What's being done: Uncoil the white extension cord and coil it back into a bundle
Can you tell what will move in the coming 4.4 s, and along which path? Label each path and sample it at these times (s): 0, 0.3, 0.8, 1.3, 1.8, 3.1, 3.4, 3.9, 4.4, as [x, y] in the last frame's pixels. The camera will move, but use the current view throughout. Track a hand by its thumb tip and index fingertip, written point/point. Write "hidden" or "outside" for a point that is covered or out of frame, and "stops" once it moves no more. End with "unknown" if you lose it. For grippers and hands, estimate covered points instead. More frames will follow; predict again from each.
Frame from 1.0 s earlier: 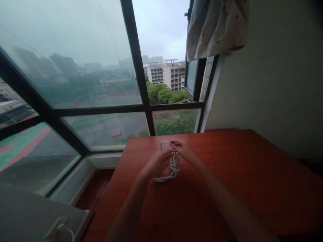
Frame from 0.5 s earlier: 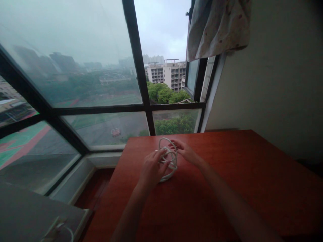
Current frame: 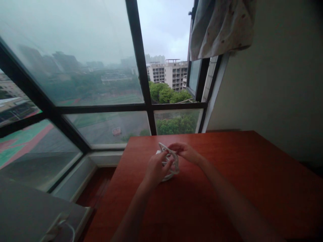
white extension cord: [170, 163] [167, 163] [165, 165] [167, 162] [172, 161] [170, 163] [172, 163] [169, 164] [159, 156]
left hand: [171, 159]/[172, 155] [163, 151]/[167, 142] [160, 155]/[161, 154] [159, 161]/[160, 159] [164, 169]/[165, 156] [160, 162]/[165, 158] [163, 164]/[168, 154] [155, 171]/[151, 163] [149, 163]/[145, 161]
right hand: [173, 154]/[168, 149] [174, 154]/[167, 153] [181, 151]/[180, 153] [183, 153]/[181, 150] [189, 157]/[186, 153] [174, 156]/[172, 155] [178, 158]/[174, 154] [186, 166]/[186, 157] [174, 159]/[171, 154]

